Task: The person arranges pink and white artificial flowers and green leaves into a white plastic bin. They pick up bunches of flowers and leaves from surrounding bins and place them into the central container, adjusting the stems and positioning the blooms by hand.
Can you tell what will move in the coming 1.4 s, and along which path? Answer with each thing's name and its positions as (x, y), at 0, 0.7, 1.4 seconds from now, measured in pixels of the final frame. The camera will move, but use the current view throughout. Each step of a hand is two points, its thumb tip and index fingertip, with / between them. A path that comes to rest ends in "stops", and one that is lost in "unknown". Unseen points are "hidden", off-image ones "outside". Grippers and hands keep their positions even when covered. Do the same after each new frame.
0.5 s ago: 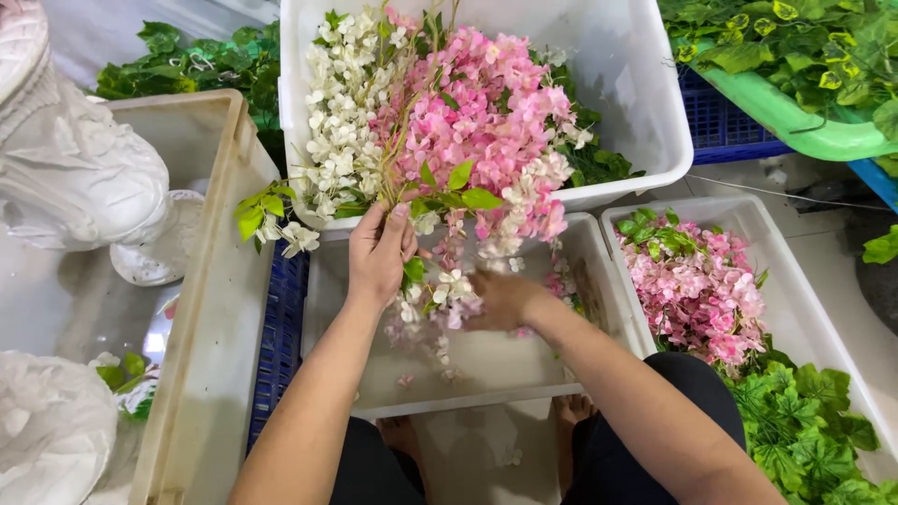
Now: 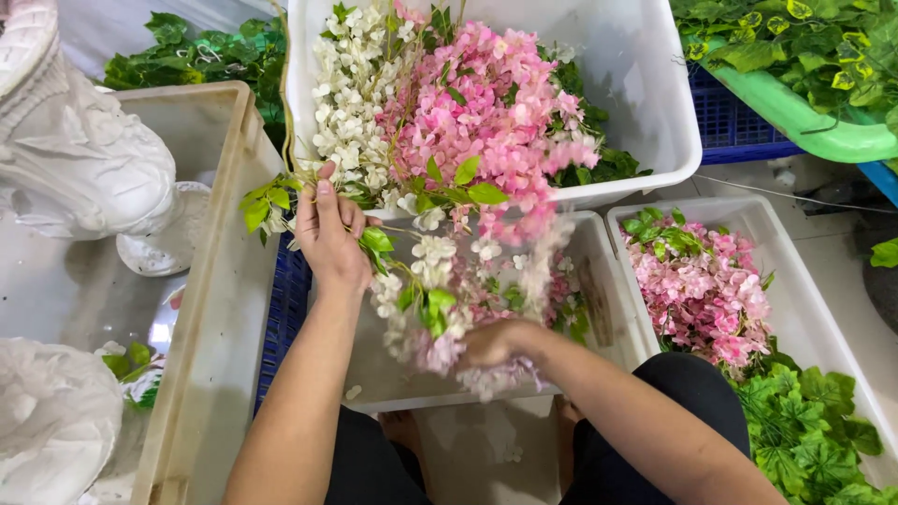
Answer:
white artificial flower vine: (418, 288) (383, 244) (428, 310)
pale pink artificial flower sprig: (498, 358) (513, 264) (473, 258)
left hand: (323, 185)/(333, 166) (370, 185)/(375, 169) (443, 227)/(433, 215)
right hand: (451, 374)/(460, 356) (518, 259)/(522, 241) (503, 238)/(499, 222)

